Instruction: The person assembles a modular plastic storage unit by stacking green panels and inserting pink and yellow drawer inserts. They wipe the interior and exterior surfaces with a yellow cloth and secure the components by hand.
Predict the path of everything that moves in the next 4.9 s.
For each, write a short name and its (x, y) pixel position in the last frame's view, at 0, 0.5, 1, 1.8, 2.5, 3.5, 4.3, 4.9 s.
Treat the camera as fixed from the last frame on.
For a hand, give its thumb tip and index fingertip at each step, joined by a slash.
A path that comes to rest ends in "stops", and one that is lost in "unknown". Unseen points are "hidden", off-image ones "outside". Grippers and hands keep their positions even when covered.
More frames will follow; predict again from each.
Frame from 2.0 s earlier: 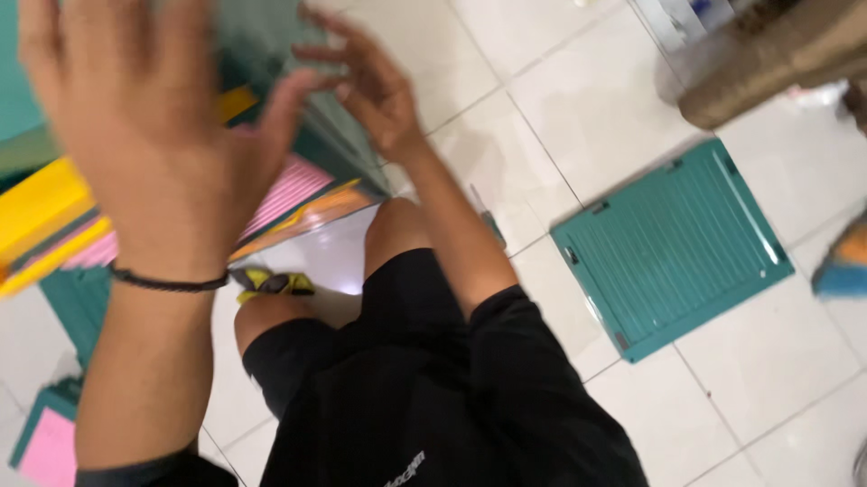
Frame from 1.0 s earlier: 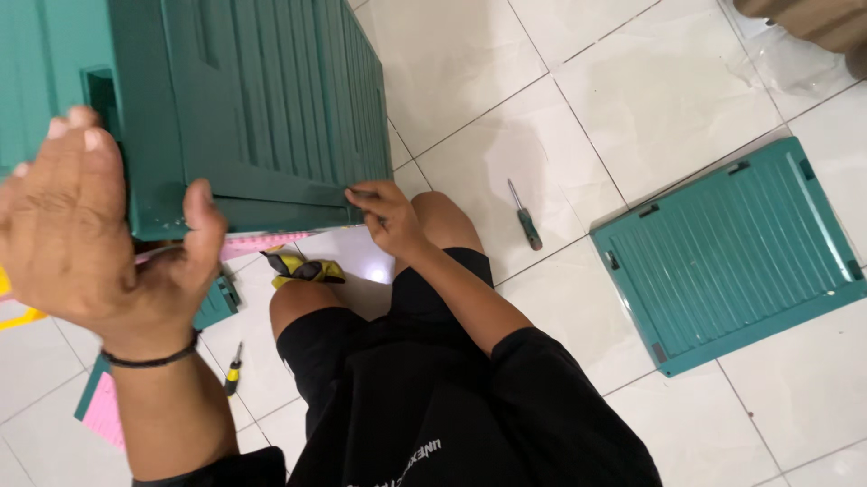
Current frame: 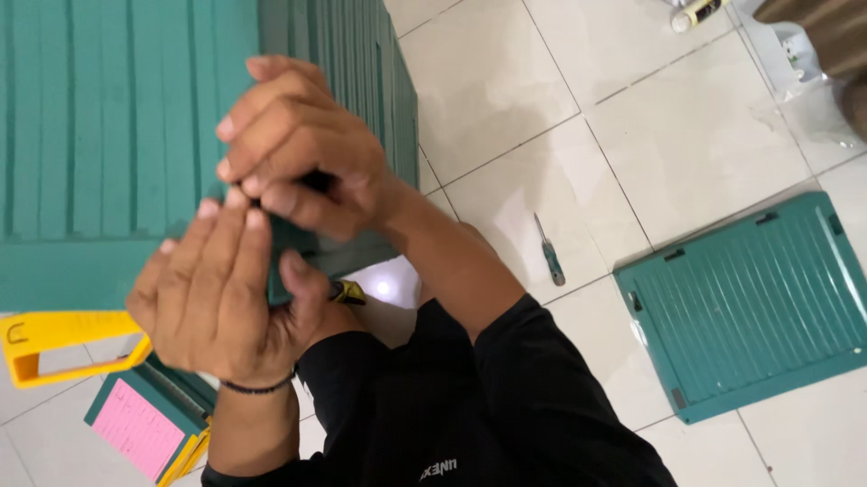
green plastic cabinet: (203, 135) (180, 139) (157, 80) (219, 71) (275, 67) (297, 95) (284, 97) (271, 92)
pink door with yellow handle: (88, 345) (88, 345) (88, 345) (88, 345) (88, 345) (165, 346) (178, 281) (195, 309)
left hand: (288, 241)/(258, 215) (318, 248)/(218, 216) (226, 225)/(188, 156) (231, 219)/(205, 156) (16, 238)/outside (76, 205)/(11, 189) (83, 205)/(9, 192) (68, 204)/outside
right hand: (270, 193)/(269, 197) (289, 185)/(290, 178) (234, 277)/(247, 245) (251, 235)/(265, 226) (326, 217)/(339, 159) (298, 263)/(302, 240) (219, 207)/(220, 190) (273, 246)/(295, 223)

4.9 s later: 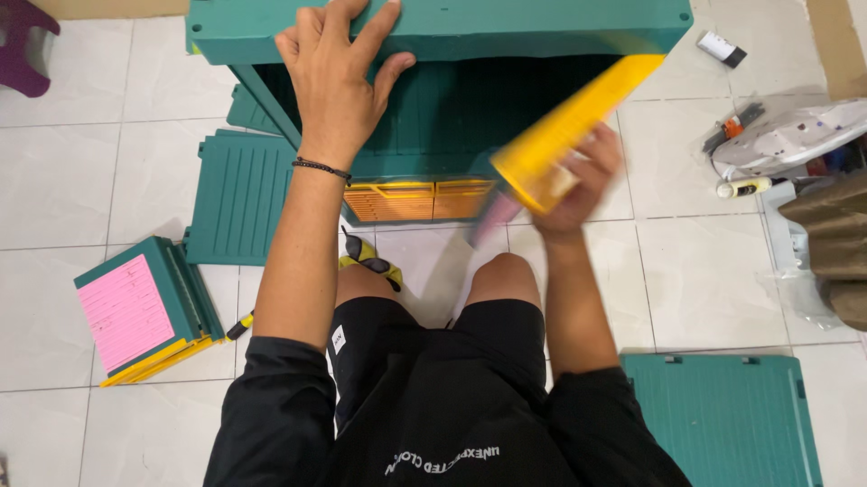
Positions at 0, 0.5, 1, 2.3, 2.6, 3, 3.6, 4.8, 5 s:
green plastic cabinet: (440, 88) (461, 85) (482, 98) stops
pink door with yellow handle: (549, 156) (517, 126) (549, 130) hidden hidden hidden hidden (715, 84) (715, 84)
pink door with yellow handle: (126, 314) (126, 314) (126, 314) (85, 325) (80, 325) (66, 347) (192, 325) (363, 296) (431, 235)
yellow cloth with black trim: (371, 262) (371, 262) (371, 262) (371, 262) (371, 262) (371, 262) (371, 262) (504, 249) (590, 230)
left hand: (406, 57)/(391, 10) (304, 79)/(260, 32) (302, 91)/(276, 75) (127, 341)/(150, 347) (131, 348)/(149, 347) (115, 371)/(108, 364) (223, 436)/(203, 412) (310, 392)/(305, 362) (375, 316)/(380, 294)
right hand: (521, 168)/(566, 153) (516, 140)/(540, 110) (469, 190)/(545, 160) (510, 271)/(537, 279) (507, 267)/(518, 266) (471, 277)/(472, 272) (424, 283)/(422, 273) (517, 263)/(518, 253) (596, 260)/(603, 251)

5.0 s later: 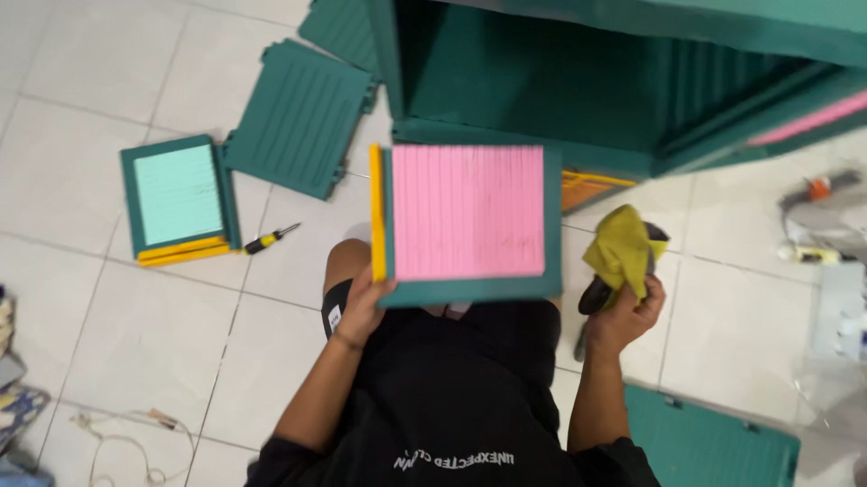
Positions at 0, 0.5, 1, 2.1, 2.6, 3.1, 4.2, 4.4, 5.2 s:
pink door with yellow handle: (467, 216) (522, 142) (539, 109) (526, 119) (528, 124) (529, 137) stops
yellow cloth with black trim: (622, 253) (627, 269) (566, 207) (560, 203) (544, 148) (549, 220) (543, 221) (543, 181) (543, 243)
left hand: (392, 282)/(402, 261) (433, 187)/(437, 180) (528, 137)/(533, 100) (532, 126)/(532, 126) (532, 127)/(528, 130) (529, 145)/(531, 108) stops
right hand: (626, 284)/(636, 277) (663, 285)/(670, 281) (587, 210)/(594, 187) (566, 191)/(561, 180) (548, 115)/(568, 82) (549, 229)/(559, 203) (543, 227)/(549, 206) (546, 185)/(550, 171) (548, 250)/(549, 226)

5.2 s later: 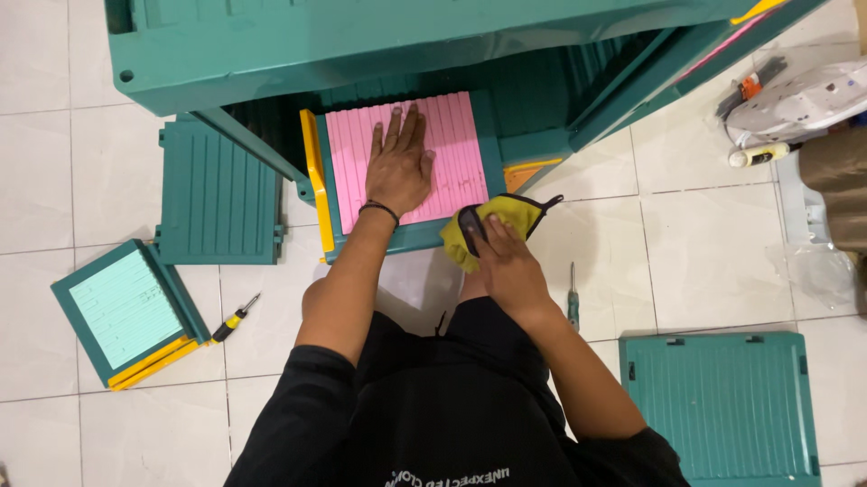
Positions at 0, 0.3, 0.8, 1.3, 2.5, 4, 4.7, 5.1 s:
yellow cloth with black trim: (493, 227) (493, 205) (480, 169) (523, 242) (508, 215) (491, 170) (508, 239) (506, 217)
right hand: (481, 250)/(474, 226) (481, 218)/(481, 193) (479, 163)/(485, 155) (539, 235)/(531, 215) (481, 169)/(492, 169) (477, 145)/(482, 133) (488, 174)/(484, 157) (496, 219)/(491, 206)

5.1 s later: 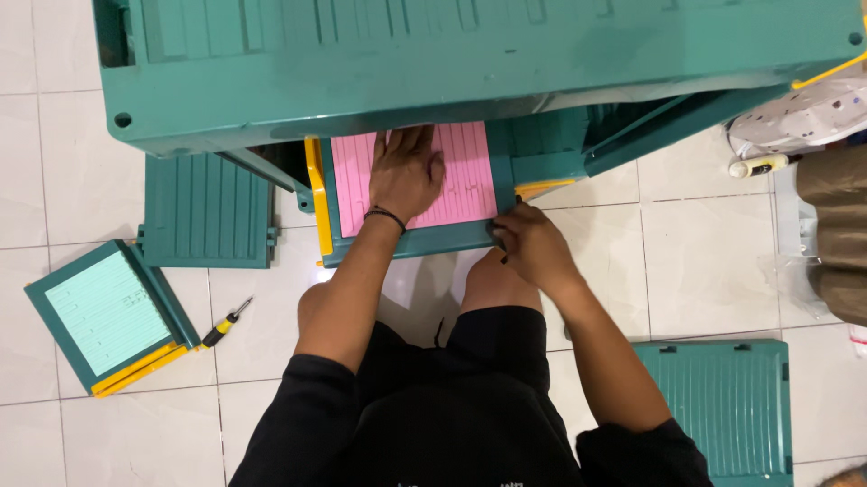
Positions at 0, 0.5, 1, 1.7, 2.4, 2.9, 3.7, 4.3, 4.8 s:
yellow cloth with black trim: (509, 227) (494, 203) (477, 206) (482, 210) (533, 168) (519, 217) (503, 207) (533, 169) (520, 204)
left hand: (437, 157)/(427, 121) (437, 157)/(428, 124) (434, 158)/(426, 155) (439, 157)/(430, 156) (440, 154)/(430, 120) (439, 153)/(434, 123) (436, 150)/(434, 123) (438, 161)/(440, 131) (437, 150)/(433, 119)
right hand: (499, 229)/(494, 216) (489, 207)/(487, 201) (483, 196)/(489, 200) (490, 202)/(492, 206) (467, 111)/(475, 107) (471, 189)/(470, 180) (476, 228)/(473, 197) (445, 124)/(448, 108) (461, 207)/(459, 177)

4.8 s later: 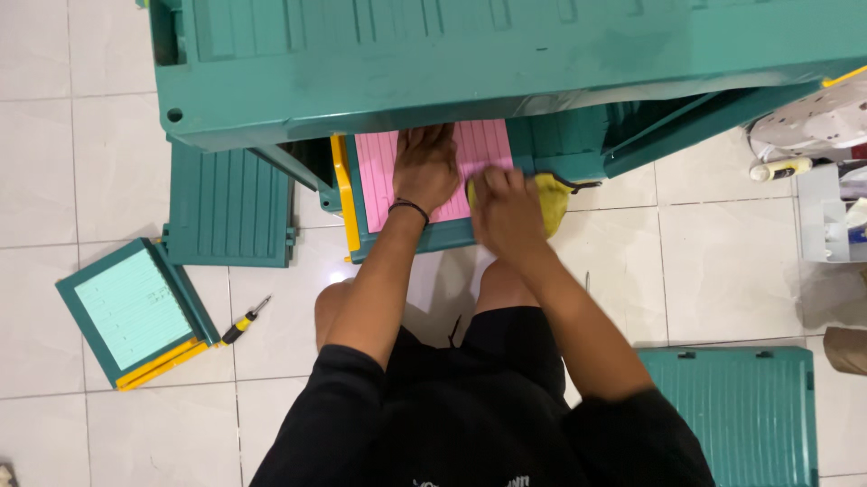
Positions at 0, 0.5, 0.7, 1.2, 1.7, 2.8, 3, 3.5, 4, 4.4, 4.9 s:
pink door with yellow handle: (435, 170) (435, 172) (439, 169) (444, 166) (449, 156) (443, 164) (441, 166) (442, 170) (444, 171) (440, 172) (447, 164)
yellow cloth with black trim: (535, 202) (537, 209) (543, 182) (537, 207) (540, 203) (538, 218) (543, 213) (546, 181) (548, 195) (546, 174) (542, 219)
left hand: (453, 150)/(449, 119) (450, 150)/(450, 120) (453, 149)/(453, 122) (453, 157)/(452, 117) (624, 443)/(638, 413) (440, 172)/(436, 137) (438, 174)/(436, 139) (439, 172)/(436, 140) (442, 174)/(439, 141) (439, 171)/(437, 138) (436, 172)/(432, 134)
right hand: (476, 205)/(475, 175) (465, 200)/(465, 169) (457, 150)/(457, 128) (488, 223)/(481, 190) (488, 218)/(486, 195) (473, 202)/(474, 202) (463, 169)/(466, 169) (456, 124)/(470, 116) (461, 133)/(465, 127) (453, 116)/(458, 117) (466, 209)/(469, 207)

